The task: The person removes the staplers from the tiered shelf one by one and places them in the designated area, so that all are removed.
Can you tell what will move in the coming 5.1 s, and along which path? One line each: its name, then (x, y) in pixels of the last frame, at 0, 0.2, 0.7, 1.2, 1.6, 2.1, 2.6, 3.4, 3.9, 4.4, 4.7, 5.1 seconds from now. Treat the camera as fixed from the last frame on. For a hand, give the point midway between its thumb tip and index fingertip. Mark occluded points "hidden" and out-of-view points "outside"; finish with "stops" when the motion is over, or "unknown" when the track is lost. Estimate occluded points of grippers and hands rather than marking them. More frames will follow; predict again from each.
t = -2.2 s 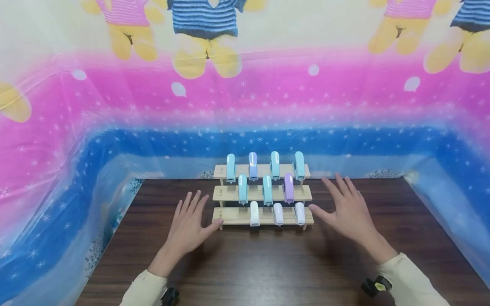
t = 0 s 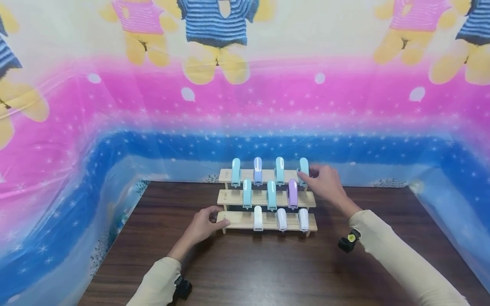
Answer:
light teal stapler: (304, 171) (304, 171) (307, 172) (314, 170) (325, 173) (330, 180) (332, 191) (329, 207) stops
right hand: (294, 176) (294, 176) (296, 176) (304, 171) (315, 173) (321, 180) (324, 188) (322, 202) (321, 207) (323, 201) (324, 187) (314, 175)

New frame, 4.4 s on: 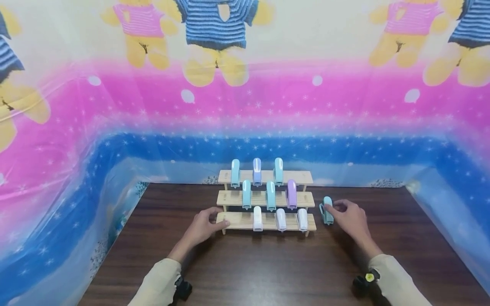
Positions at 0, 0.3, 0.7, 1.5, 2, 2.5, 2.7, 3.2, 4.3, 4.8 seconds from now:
light teal stapler: (279, 172) (279, 172) (279, 172) (279, 172) (279, 172) (278, 170) (278, 170) (279, 170) (295, 163) (313, 167)
right hand: (321, 201) (322, 187) (313, 175) (285, 167) (273, 167) (271, 168) (271, 168) (272, 169) (286, 164) (303, 167)

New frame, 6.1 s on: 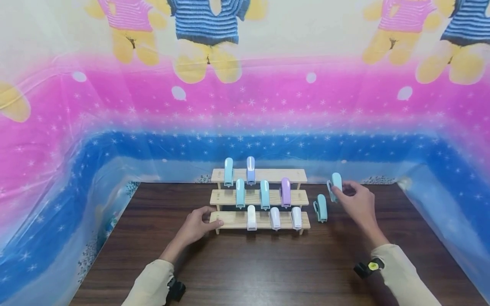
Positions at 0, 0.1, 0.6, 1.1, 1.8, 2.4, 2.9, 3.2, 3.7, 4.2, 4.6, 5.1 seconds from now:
light teal stapler: (336, 186) (336, 188) (335, 197) (334, 206) stops
right hand: (327, 184) (327, 186) (328, 193) (327, 201) (327, 201) (327, 188) (313, 177) (298, 173) (275, 166) (255, 161) (248, 164) (245, 166)

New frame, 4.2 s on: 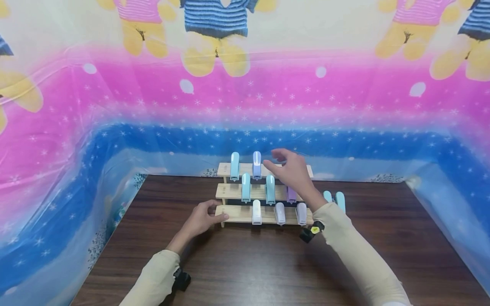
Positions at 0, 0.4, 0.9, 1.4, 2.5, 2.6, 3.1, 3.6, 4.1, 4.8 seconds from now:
periwinkle blue stapler: (256, 165) (256, 165) (257, 165) (257, 164) (265, 154) (267, 154) (285, 155) (306, 159) (324, 166) (351, 181)
right hand: (262, 157) (254, 159) (251, 162) (250, 163) (258, 155) (260, 154) (277, 155) (296, 159) (314, 164) (342, 178)

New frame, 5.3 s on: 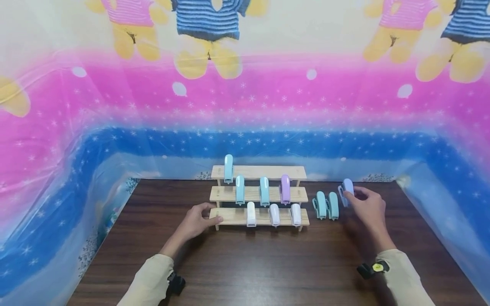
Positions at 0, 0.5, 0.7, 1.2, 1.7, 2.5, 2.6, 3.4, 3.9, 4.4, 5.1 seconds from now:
periwinkle blue stapler: (348, 192) (348, 201) stops
right hand: (340, 188) (340, 196) (339, 197) (338, 199) (340, 184) (302, 169) (295, 168) (246, 162) (228, 164) stops

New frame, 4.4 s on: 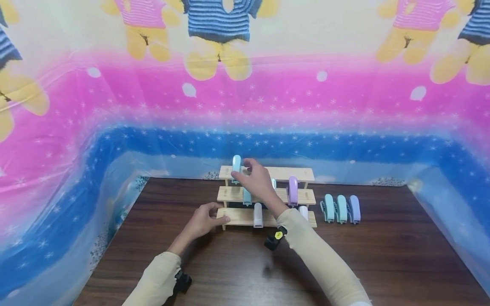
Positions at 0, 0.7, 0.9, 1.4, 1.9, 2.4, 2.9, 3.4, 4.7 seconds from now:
light teal stapler: (236, 168) (236, 169) (236, 168) (236, 168) (237, 163) (245, 159) (260, 158) (280, 157) (332, 165)
right hand: (234, 165) (232, 166) (231, 167) (231, 167) (233, 163) (241, 159) (256, 159) (273, 158) (323, 164)

